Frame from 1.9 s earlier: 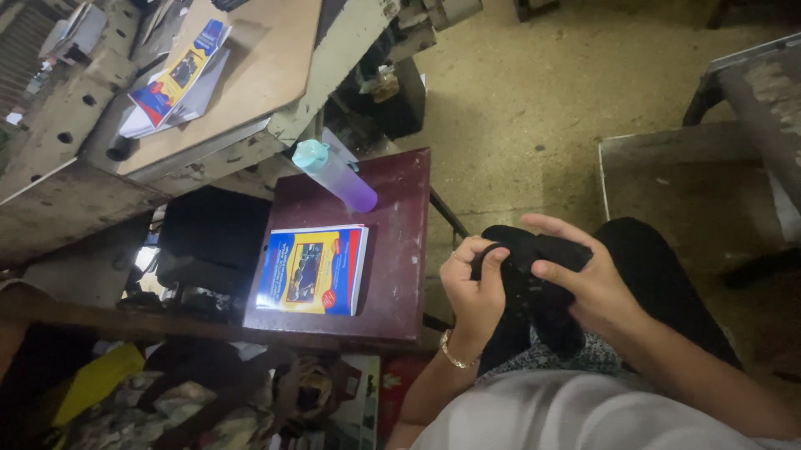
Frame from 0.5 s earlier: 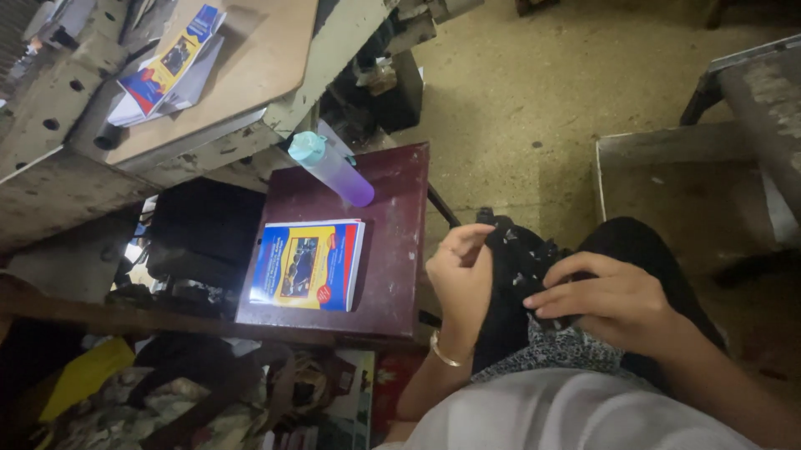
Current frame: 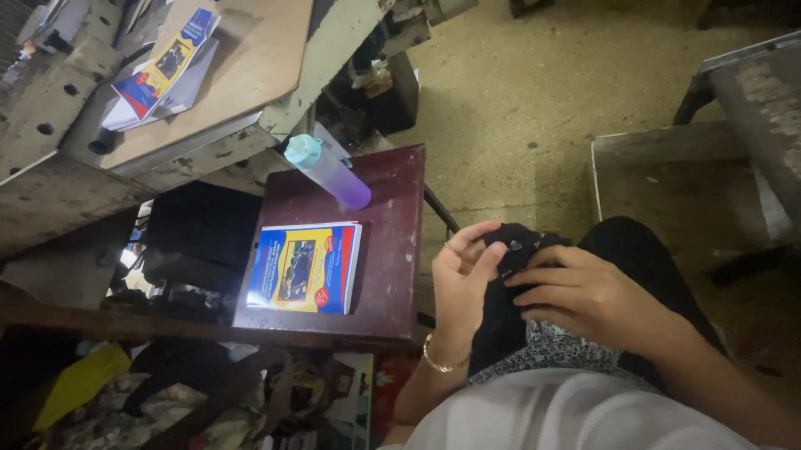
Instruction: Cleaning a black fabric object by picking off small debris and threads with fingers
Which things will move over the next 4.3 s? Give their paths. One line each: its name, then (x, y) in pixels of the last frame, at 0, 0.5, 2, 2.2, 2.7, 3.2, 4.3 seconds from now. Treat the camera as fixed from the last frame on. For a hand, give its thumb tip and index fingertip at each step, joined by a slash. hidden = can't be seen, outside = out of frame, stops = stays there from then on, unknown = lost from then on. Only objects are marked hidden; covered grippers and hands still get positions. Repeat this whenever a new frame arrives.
black fabric piece: (516, 252) (529, 264) (534, 257) (536, 259) (546, 264) (546, 263) (575, 280)
left hand: (502, 245)/(500, 227) (519, 252)/(518, 238) (519, 248)/(514, 221) (535, 265)/(516, 223) (540, 275)/(528, 229) (539, 270)/(520, 221) (571, 290)/(564, 268)
right hand: (524, 318)/(515, 301) (547, 254)/(542, 251) (558, 244)/(551, 246) (546, 254)/(544, 247) (561, 241)/(558, 243) (557, 256)/(555, 257) (580, 235)/(592, 178)

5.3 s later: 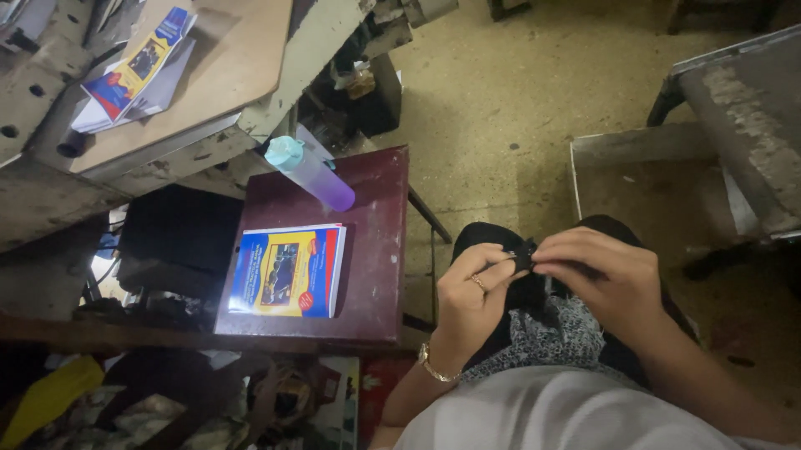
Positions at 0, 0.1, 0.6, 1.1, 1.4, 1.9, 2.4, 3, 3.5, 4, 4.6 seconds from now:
black fabric piece: (528, 275) (527, 276) (521, 271) (490, 256) (499, 259) (487, 261) (480, 256) (518, 270) (555, 277) (507, 274) (505, 271)
left hand: (520, 264)/(516, 266) (516, 265)/(519, 266) (512, 247)/(508, 247) (475, 227)/(462, 226) (483, 240)/(468, 241) (461, 243)/(467, 251) (452, 241)/(458, 246) (492, 263)/(488, 260) (536, 311)/(527, 307) (515, 271)/(492, 296) (523, 268)/(495, 294)
right hand: (534, 267)/(534, 260) (535, 267)/(534, 263) (521, 250)/(524, 246) (519, 255)/(523, 252) (532, 246)/(528, 245) (536, 194)/(532, 191) (523, 164)/(528, 164) (527, 253)/(528, 243) (568, 229)/(571, 238) (533, 269)/(533, 258) (529, 261)/(529, 260)

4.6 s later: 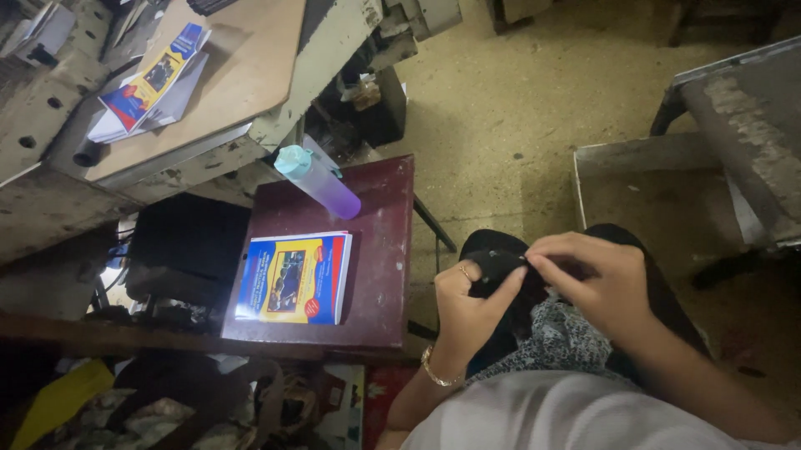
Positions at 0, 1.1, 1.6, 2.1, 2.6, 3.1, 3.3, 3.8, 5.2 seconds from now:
black fabric piece: (507, 270) (521, 276) (512, 277) (515, 278) (524, 284) (504, 271) stops
left hand: (524, 266)/(497, 292) (527, 282)/(523, 275) (528, 281)/(515, 287) (529, 283)/(497, 311) (516, 276)/(516, 268) (522, 278)/(513, 265) stops
right hand: (530, 260)/(530, 258) (547, 273)/(534, 267) (538, 280)/(531, 270) (536, 272)/(536, 273) (568, 239)/(559, 245) (539, 274)/(536, 271) (535, 280)/(533, 270) (531, 284)/(531, 276) (532, 287)/(531, 273)

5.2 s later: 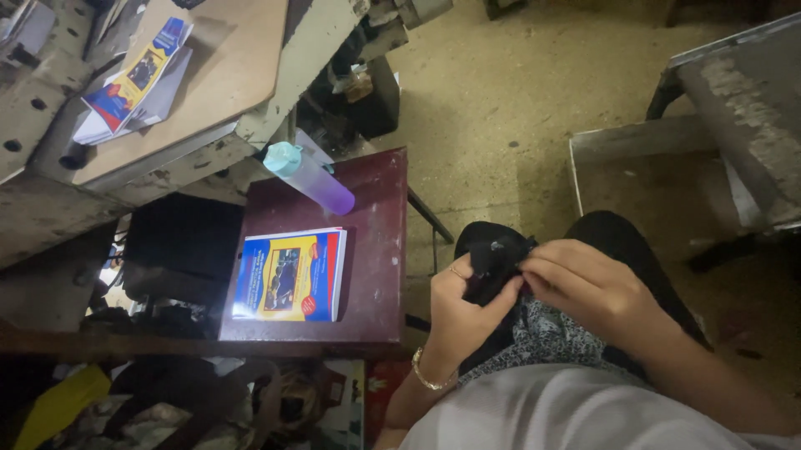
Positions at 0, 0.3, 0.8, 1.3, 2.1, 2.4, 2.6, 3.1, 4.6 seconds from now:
black fabric piece: (498, 265) (504, 265) (506, 267) (507, 263) (503, 255) (508, 265) (508, 266) (534, 277) (511, 264)
left hand: (519, 277)/(508, 263) (515, 276)/(514, 249) (510, 278)/(512, 249) (505, 275)/(499, 241) (512, 274)/(510, 242) (520, 277)/(515, 242) (515, 276)/(513, 245) (511, 282)/(515, 253) (467, 250)/(483, 233)
right hand: (527, 282)/(526, 268) (509, 264)/(517, 258) (514, 258)/(522, 258) (552, 254)/(541, 255) (514, 274)/(523, 271) (526, 268)/(531, 269) (528, 262)/(530, 264) (590, 194)/(584, 202) (583, 183)/(569, 186)

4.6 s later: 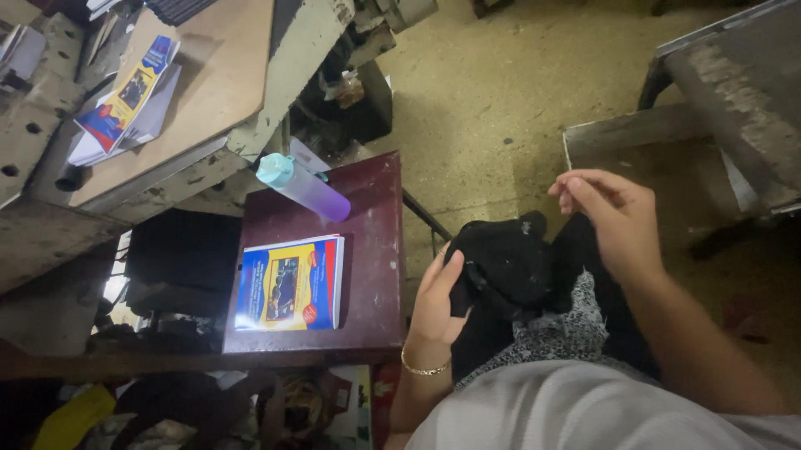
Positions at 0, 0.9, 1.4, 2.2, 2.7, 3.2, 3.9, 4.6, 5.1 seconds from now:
black fabric piece: (503, 265) (475, 255) (496, 273) (502, 298) (511, 299) (509, 295) (513, 296) (511, 300) (520, 300)
left hand: (459, 253)/(475, 236) (460, 254)/(447, 243) (425, 252)/(469, 237) (479, 273)/(484, 279) (490, 268)/(492, 261) (499, 261)/(493, 263) (491, 262)/(487, 262) (483, 268)/(483, 276) (488, 269)/(485, 271)
right hand: (569, 181)/(556, 185) (519, 159)/(486, 191) (513, 242)/(511, 235) (511, 300)/(505, 289) (516, 286)/(507, 279) (503, 265)/(494, 253) (502, 271)/(503, 259) (506, 277)/(510, 262) (501, 272)/(495, 263)

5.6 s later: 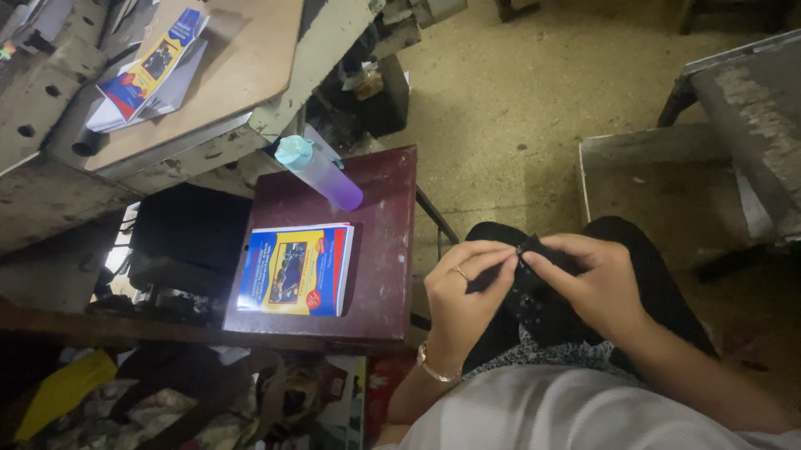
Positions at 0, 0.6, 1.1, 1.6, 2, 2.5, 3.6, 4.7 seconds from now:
right hand: (527, 260)/(534, 244) (523, 263)/(532, 246) (528, 257)/(528, 244) (528, 263)/(534, 242) (529, 259)/(528, 244) (526, 258)/(526, 242) (518, 277)/(517, 263) (528, 248)/(524, 242)

